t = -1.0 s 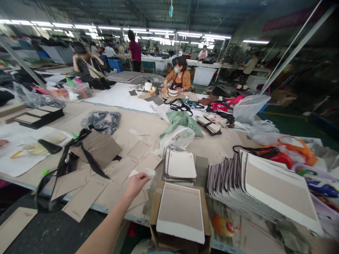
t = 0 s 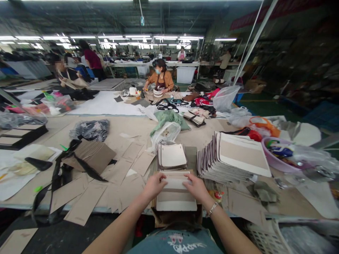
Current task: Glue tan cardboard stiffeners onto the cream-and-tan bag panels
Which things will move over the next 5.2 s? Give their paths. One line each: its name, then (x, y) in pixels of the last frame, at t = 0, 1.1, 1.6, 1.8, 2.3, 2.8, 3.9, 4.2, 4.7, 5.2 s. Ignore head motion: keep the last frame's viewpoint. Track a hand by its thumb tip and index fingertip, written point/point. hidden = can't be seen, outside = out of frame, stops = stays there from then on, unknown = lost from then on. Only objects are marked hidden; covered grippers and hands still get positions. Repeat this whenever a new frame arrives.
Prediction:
cream-and-tan bag panel: (176, 195) (176, 195) (176, 195) (176, 195) (176, 195) (176, 195) (176, 191) (177, 189) (252, 150) (245, 154)
thin white strip: (175, 181) (174, 177) (174, 177) (174, 177) (174, 177) (174, 177) (174, 176) (175, 174) (255, 132) (243, 138)
left hand: (165, 183)/(166, 180) (159, 194)/(159, 184) (159, 198)/(159, 189) (159, 198)/(159, 189) (162, 194)/(162, 182) (166, 191)/(164, 178) (164, 192)/(163, 178) (160, 189)/(159, 176) (155, 198)/(156, 186) (152, 201)/(153, 191)
right hand: (185, 183)/(184, 176) (171, 190)/(170, 177) unknown

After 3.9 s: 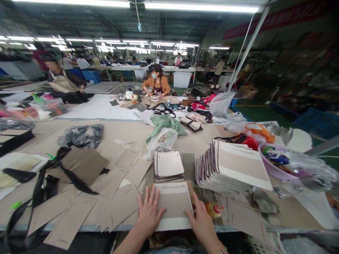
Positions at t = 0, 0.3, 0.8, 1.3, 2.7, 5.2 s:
cream-and-tan bag panel: (173, 206) (175, 205) (252, 162) (247, 164) stops
thin white strip: (171, 188) (172, 186) (254, 144) (243, 148) stops
left hand: (161, 207)/(159, 190) (156, 204)/(155, 189) (151, 214)/(152, 200) (148, 219)/(149, 207) (136, 252)/(140, 246) outside
right hand: (191, 210)/(195, 193) (192, 208)/(194, 193) (280, 172)/(284, 163) (241, 196)/(241, 185) unknown

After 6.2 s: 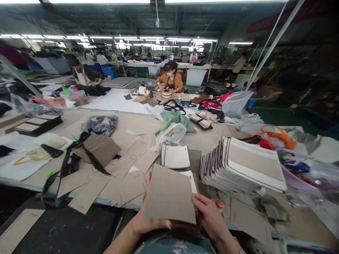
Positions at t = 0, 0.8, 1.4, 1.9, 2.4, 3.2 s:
tan cardboard stiffener: (171, 194) (181, 190) (180, 183) stops
left hand: (167, 225)/(162, 185) (162, 193)/(161, 202) (163, 187)/(161, 195) stops
right hand: (193, 198)/(188, 197) (201, 192)/(198, 191) (196, 186)/(194, 189) stops

